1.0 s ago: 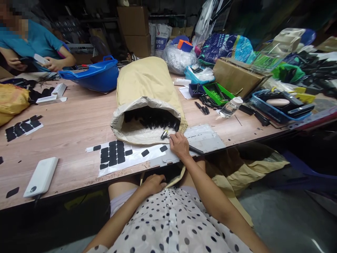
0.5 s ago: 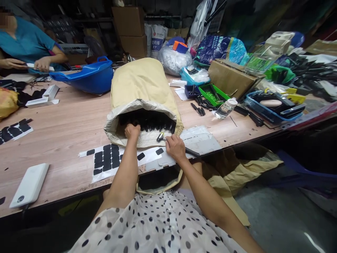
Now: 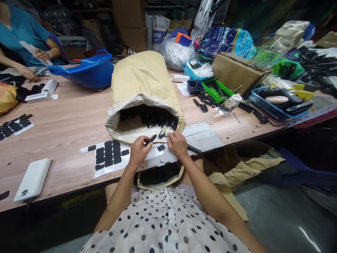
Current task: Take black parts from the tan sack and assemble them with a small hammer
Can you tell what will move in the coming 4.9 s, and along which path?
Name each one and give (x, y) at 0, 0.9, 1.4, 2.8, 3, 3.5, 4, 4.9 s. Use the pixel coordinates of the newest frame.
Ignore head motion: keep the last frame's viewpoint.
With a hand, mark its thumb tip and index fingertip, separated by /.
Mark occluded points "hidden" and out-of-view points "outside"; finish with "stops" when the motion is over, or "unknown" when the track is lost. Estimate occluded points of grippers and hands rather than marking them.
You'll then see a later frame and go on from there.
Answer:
small hammer with black handle: (181, 143) (174, 159) (179, 152) (179, 142) (179, 142) (179, 142) (180, 142) (176, 154)
slim black plastic part: (150, 140) (149, 150) (151, 149) hidden hidden hidden hidden hidden
left hand: (149, 142)/(149, 139) (150, 151)/(152, 148) (150, 151)/(151, 149) unknown
right hand: (168, 138)/(167, 136) (160, 151)/(154, 147) (167, 144)/(161, 139) (166, 137)/(164, 135) (166, 137)/(164, 135) (166, 137)/(164, 135) (166, 137)/(165, 135) (162, 147)/(156, 143)

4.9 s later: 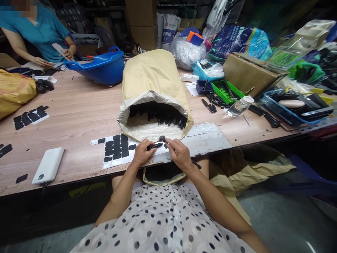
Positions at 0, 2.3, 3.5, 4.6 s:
small hammer with black handle: (181, 153) (184, 142) (178, 155) (177, 157)
left hand: (155, 148)/(156, 146) (149, 119)/(148, 117) (155, 149)/(155, 147) (156, 150)/(156, 149)
right hand: (168, 145)/(162, 141) (171, 136)/(169, 133) (164, 146)/(158, 142) (163, 149)/(157, 146)

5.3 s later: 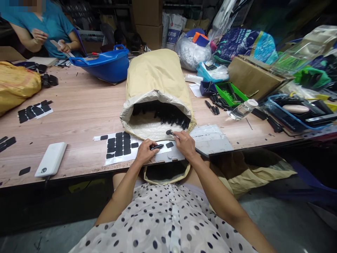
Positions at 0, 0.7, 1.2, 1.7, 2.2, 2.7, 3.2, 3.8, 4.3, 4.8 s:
small hammer with black handle: (188, 145) (186, 143) (185, 143) (184, 144) (185, 143) (183, 148) (181, 154) (187, 141) (184, 139) (184, 140)
slim black plastic part: hidden hidden hidden hidden (157, 146) (157, 147) (157, 146) (157, 147) (164, 157) hidden
left hand: (157, 149)/(157, 147) (168, 175)/(170, 174) (178, 167)/(178, 168) (160, 112)/(159, 109) (158, 147)/(157, 145) (157, 148)/(158, 145) (157, 147)/(158, 145) (158, 149)/(158, 145) (164, 159)/(166, 158) (164, 175)/(167, 170)
right hand: (175, 136)/(171, 133) (172, 136)/(170, 133) (172, 136)/(170, 133) (171, 137)/(169, 134) (172, 137)/(170, 133) (171, 140)/(166, 136) (169, 146)/(164, 141) (174, 133)/(169, 130) (172, 134)/(169, 131) (171, 133)/(168, 131)

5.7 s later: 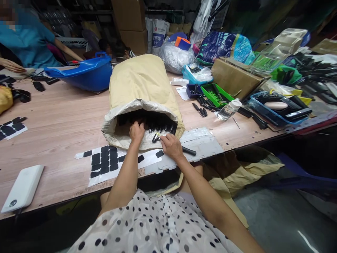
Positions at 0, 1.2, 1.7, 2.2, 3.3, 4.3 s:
small hammer with black handle: (175, 145) (172, 162) (175, 163) (179, 146) stops
left hand: (142, 124)/(142, 124) (150, 155)/(150, 153) (149, 155)/(150, 153) (150, 155)/(150, 153) (163, 185)/(164, 181) (149, 138)/(148, 138)
right hand: (162, 140)/(159, 138) (158, 154)/(151, 150) (162, 153)/(156, 150) (165, 141)/(162, 140) stops

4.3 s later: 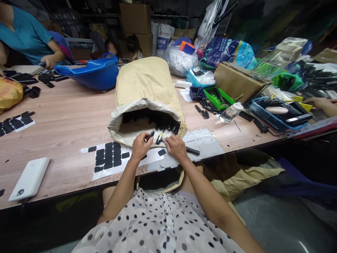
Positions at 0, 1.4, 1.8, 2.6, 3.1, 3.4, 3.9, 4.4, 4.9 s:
small hammer with black handle: (179, 146) (176, 160) (180, 146) (179, 146) (178, 147) (178, 147) (178, 147) (179, 146) (178, 150)
slim black plastic part: (149, 137) (150, 152) (150, 153) hidden hidden hidden hidden hidden hidden
slim black plastic part: hidden hidden hidden hidden hidden hidden (158, 132) (155, 152) (155, 151)
left hand: (151, 137)/(150, 137) (150, 153)/(151, 152) (151, 154)/(151, 152) (164, 181)/(163, 182) (178, 169)/(173, 173) (166, 120)/(161, 118) (155, 135)/(155, 132) (151, 154)/(153, 151) (153, 154)/(154, 151)
right hand: (165, 141)/(164, 141) (163, 151)/(158, 148) (167, 140)/(163, 139) (165, 141)/(163, 140) (165, 141)/(164, 141) (164, 141)/(163, 141) (164, 141)/(164, 142) (166, 141)/(165, 140) (167, 144)/(163, 141)

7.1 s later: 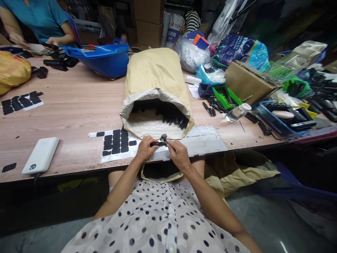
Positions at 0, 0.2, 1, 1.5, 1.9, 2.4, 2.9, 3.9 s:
small hammer with black handle: (179, 152) (179, 151) (179, 153) (179, 153) (179, 154) (179, 155) (180, 154) (186, 155)
left hand: (156, 146)/(158, 144) (156, 146)/(158, 144) (155, 146)/(158, 145) (156, 147)/(158, 144) (156, 146)/(159, 144) (154, 147)/(157, 143) (154, 146)/(156, 143) (153, 142)/(152, 141)

